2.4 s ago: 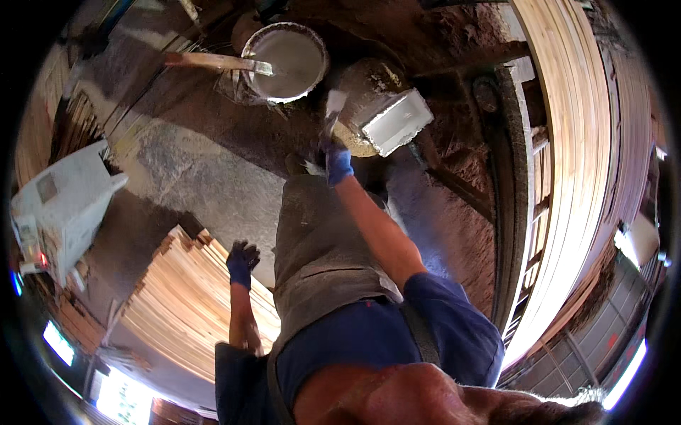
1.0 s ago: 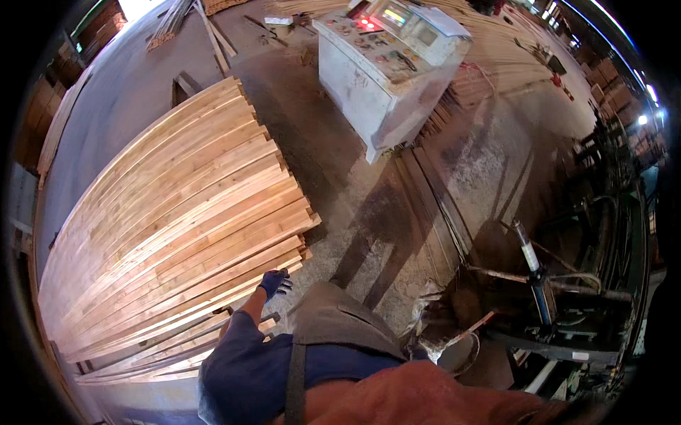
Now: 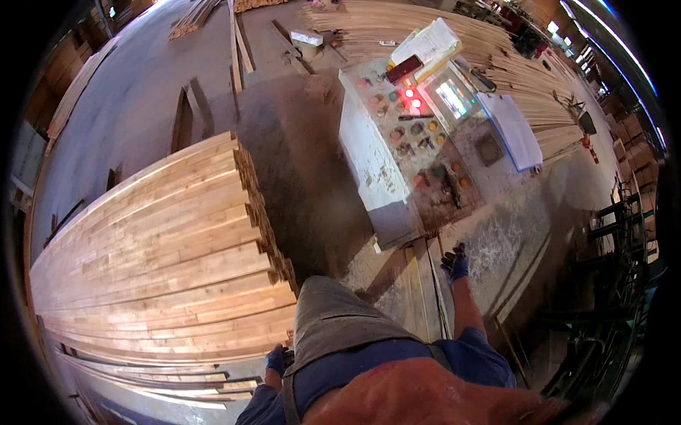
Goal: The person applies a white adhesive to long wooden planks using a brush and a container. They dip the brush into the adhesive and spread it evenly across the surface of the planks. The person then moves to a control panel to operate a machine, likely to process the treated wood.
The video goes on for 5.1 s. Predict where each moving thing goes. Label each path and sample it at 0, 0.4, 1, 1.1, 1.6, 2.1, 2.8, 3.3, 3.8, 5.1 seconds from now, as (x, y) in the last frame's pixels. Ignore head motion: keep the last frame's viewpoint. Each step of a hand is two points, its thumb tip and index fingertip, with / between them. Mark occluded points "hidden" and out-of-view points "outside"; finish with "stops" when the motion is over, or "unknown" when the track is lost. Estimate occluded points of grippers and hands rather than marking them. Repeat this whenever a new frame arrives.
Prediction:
blue clipboard with forms: (512, 130) (512, 130) (512, 130) (512, 130) (512, 130) (512, 130) (517, 132) (497, 136) (481, 151) (473, 134)
left hand: (279, 343)/(289, 346) (244, 242)/(252, 249) (273, 177)/(276, 186) (285, 155)/(287, 165) (338, 99)/(336, 108) (360, 94)/(358, 103) (368, 104)/(363, 113) (427, 134)/(436, 136) (458, 127)/(455, 133) (440, 108)/(439, 114)
right hand: (463, 244)/(453, 248) (461, 237)/(450, 234) (443, 255)/(439, 253) (441, 255)/(436, 255) (447, 262)/(442, 262) (447, 265)/(445, 269) (530, 187)/(526, 184) (473, 194)/(472, 191) (422, 177)/(423, 175) (457, 192)/(457, 191)

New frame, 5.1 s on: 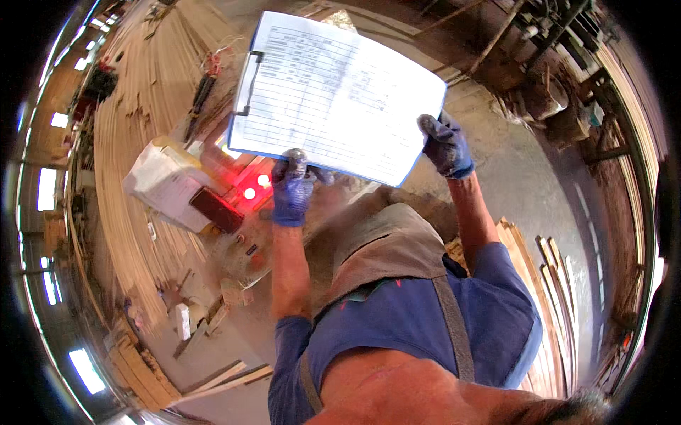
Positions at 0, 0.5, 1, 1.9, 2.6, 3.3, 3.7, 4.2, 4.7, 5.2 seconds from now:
blue clipboard with forms: (335, 101) (328, 99) (319, 98) (370, 121) (318, 42) (314, 57) stops
left hand: (299, 156)/(307, 156) (302, 158)/(318, 159) (300, 156)/(310, 160) (348, 155)/(353, 155) (297, 253)/(303, 244) (246, 281)/(245, 274) (226, 257)/(226, 249) (240, 255)/(242, 245) (258, 281)/(255, 267) (240, 268)/(249, 253)
right hand: (426, 116)/(417, 115) (426, 113)/(412, 104) (437, 108)/(425, 98) (428, 94)/(423, 95) (368, 25)/(364, 24) (381, 36)/(378, 31) (382, 111)/(379, 119) (332, 226)/(328, 224) (297, 257)/(292, 258) (261, 296)/(239, 277)

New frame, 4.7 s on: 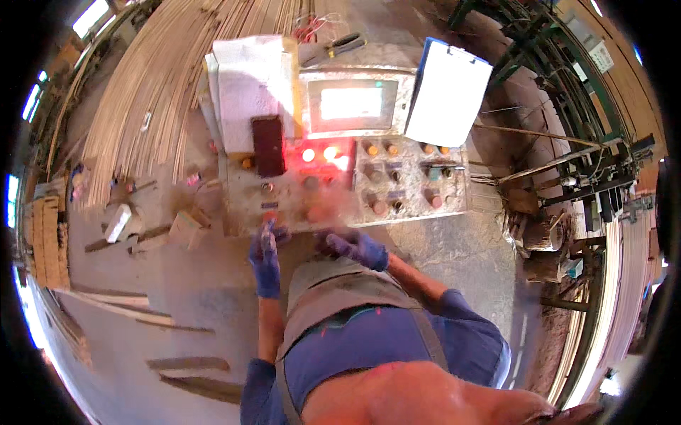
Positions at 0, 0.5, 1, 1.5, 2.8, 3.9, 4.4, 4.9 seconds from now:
phone in dark red case: (268, 146) (268, 146) (268, 146) (270, 145) (271, 222) (277, 220) (274, 220) (279, 213)
left hand: (270, 235)/(273, 221) (273, 212)/(287, 204) (233, 180)/(243, 175) (255, 146)/(257, 146) (220, 136)/(221, 134) (218, 131)/(217, 130) (238, 142)/(231, 142) (237, 147)/(230, 143)
right hand: (333, 238)/(320, 236) (292, 254)/(277, 221) (295, 179)/(297, 169) (283, 164)/(285, 159) (283, 246)/(284, 240) (284, 243)/(287, 237) (283, 244)/(285, 236) (288, 238)/(290, 233)

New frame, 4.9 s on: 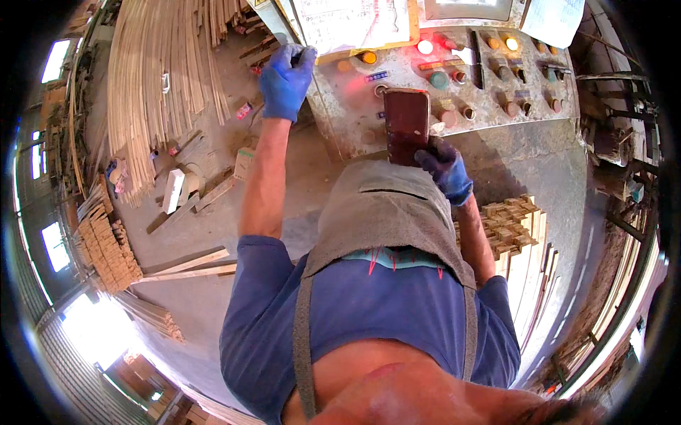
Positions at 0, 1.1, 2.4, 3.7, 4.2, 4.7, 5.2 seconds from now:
phone in dark red case: (406, 126) (417, 105) stops
handwritten paper sheets: (351, 23) (349, 17) (335, 1) (347, 5) (348, 29) (347, 31) (334, 8)
left hand: (318, 55)/(304, 54) (302, 38)/(293, 42) (273, 35)/(282, 29) outside outside outside outside
right hand: (419, 156)/(418, 149) (443, 108)/(453, 106) (397, 12)/(393, 18) outside (369, 141)/(367, 130) (364, 148)/(364, 138) (372, 56)/(392, 50)

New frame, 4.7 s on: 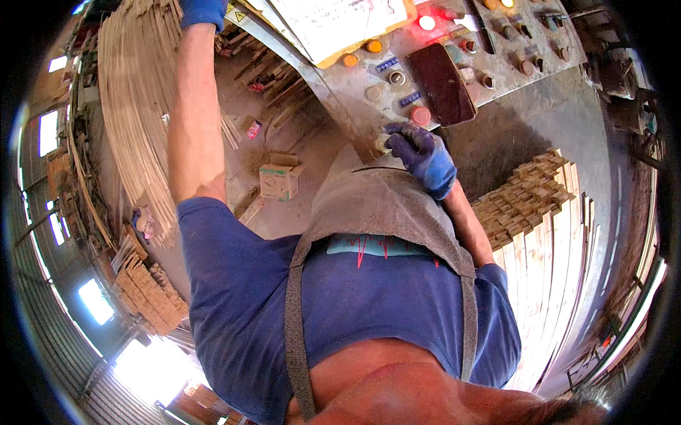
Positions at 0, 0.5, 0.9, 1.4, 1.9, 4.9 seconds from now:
handwritten paper sheets: (346, 23) (326, 6) (339, 6) (336, 11) (334, 10) (349, 28)
left hand: outside outside outside (236, 38)/(225, 31) (304, 61)/(269, 17) unknown
right hand: (395, 141)/(392, 131) (377, 44)/(394, 33) (375, 29)/(383, 23) (389, 32)/(392, 29) (404, 12)/(406, 27) (412, 163)/(406, 160)

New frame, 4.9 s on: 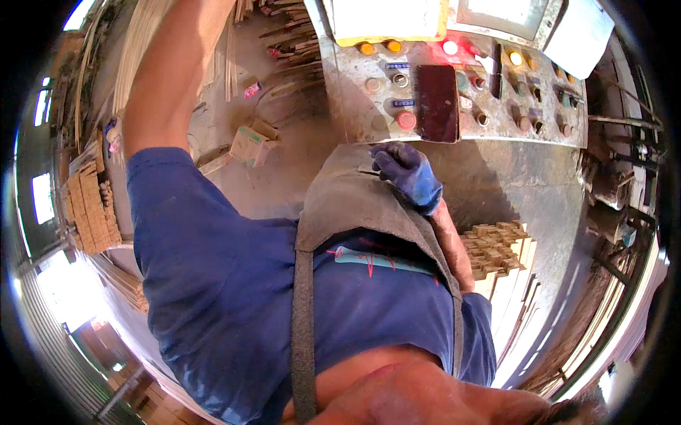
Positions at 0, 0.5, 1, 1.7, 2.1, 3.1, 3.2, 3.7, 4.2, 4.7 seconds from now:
handwritten paper sheets: (385, 16) (391, 20) (397, 25) (392, 3) outside outside outside outside hidden hidden
right hand: (383, 157)/(379, 154) (391, 156)/(386, 154) (392, 160)/(387, 157) (392, 150)/(388, 150) (387, 146)/(382, 147) (464, 176)/(457, 176) (477, 177)/(470, 178) (536, 189)/(528, 189) (601, 221)/(596, 219) (606, 252)/(603, 250)

